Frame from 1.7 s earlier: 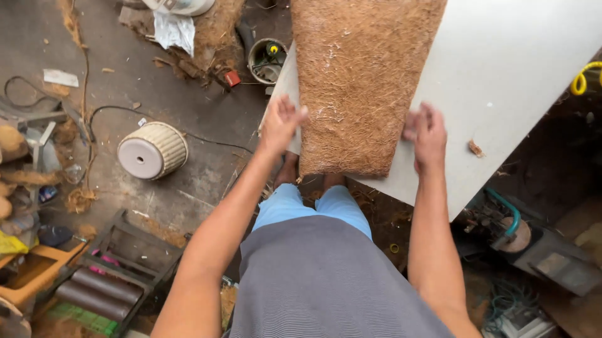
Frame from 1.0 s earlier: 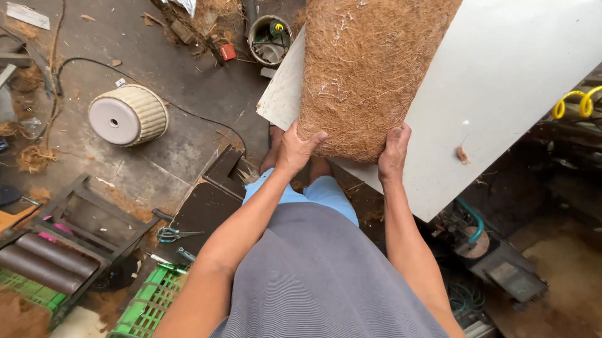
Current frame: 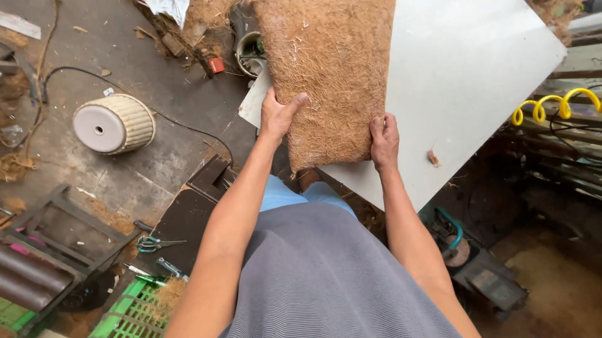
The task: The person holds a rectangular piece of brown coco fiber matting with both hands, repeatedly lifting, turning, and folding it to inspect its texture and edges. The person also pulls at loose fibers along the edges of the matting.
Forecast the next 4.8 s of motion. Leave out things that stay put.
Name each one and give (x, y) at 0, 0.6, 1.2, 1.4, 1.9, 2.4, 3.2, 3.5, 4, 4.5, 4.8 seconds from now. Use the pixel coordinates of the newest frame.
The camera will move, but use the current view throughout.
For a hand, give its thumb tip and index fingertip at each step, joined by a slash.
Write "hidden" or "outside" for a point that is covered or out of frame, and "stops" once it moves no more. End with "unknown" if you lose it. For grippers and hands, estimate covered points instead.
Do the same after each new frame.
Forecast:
brown coco fiber mat: (331, 70) (325, 90) (332, 99) (334, 96) (373, 101) (345, 112) (293, 118) stops
left hand: (310, 94)/(289, 85) (307, 119)/(298, 114) (324, 129)/(319, 123) (332, 134)/(325, 122) (220, 79)/(232, 69) (270, 141)/(283, 108) (288, 170)/(289, 138) (287, 168)/(290, 135) (284, 167)/(289, 138) (281, 171)/(288, 145) (280, 165)/(290, 139)
right hand: (380, 118)/(379, 117) (381, 111)/(381, 112) (382, 168)/(380, 169) (377, 162)/(380, 160) (433, 172)/(451, 149) (436, 156)/(462, 135) (306, 157)/(313, 162) (318, 153)/(317, 160) (309, 156)/(307, 154) (315, 153)/(313, 158) (321, 157)/(316, 163)

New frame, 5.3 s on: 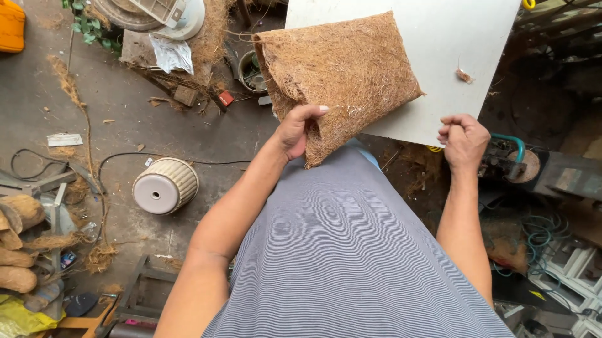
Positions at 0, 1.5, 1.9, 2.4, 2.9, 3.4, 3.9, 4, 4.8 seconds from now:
brown coco fiber mat: (339, 79) (345, 88) (348, 88) (350, 88) (349, 87) stops
left hand: (320, 116)/(320, 110) (343, 138)/(344, 126) (332, 130)/(334, 124) (329, 128)/(334, 126) (333, 127)/(335, 126) (331, 124)/(335, 123) (334, 126)/(339, 124) (335, 126)/(340, 125) (329, 128)/(334, 126)
right hand: (449, 129)/(442, 122) (373, 120)/(371, 123) (399, 127)/(398, 127) (429, 130)/(432, 142) (373, 121)/(375, 121) (380, 116)/(382, 118) (375, 120)/(379, 122) (375, 120)/(380, 123) (433, 113)/(428, 116)

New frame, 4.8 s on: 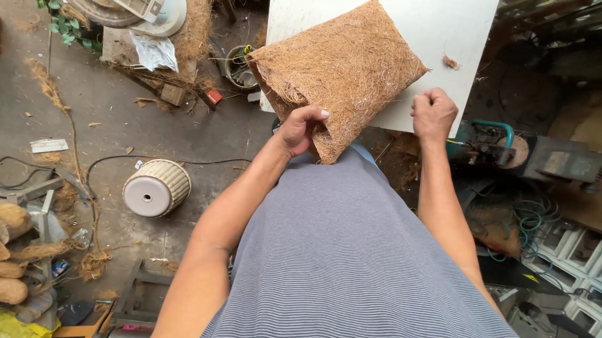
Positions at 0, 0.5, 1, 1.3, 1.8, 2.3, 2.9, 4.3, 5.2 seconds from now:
brown coco fiber mat: (337, 71) (337, 72) (336, 69) (335, 67) (334, 66) (334, 67) (337, 74) (355, 81) (348, 81)
left hand: (319, 118)/(323, 116) (322, 116)/(326, 114) (328, 118)/(325, 114) (331, 121)/(332, 109) (340, 116)/(335, 104) (345, 121)/(341, 101) (324, 116)/(324, 112) (333, 119)/(335, 114) (304, 114)/(300, 106)
right hand: (422, 99)/(418, 102) (396, 81)/(391, 76) (356, 102)/(354, 101) (357, 100)/(363, 105) (353, 100)/(353, 102) (360, 100)/(365, 105) (412, 110)/(412, 86) (373, 110)/(384, 100) (403, 108)/(397, 113)

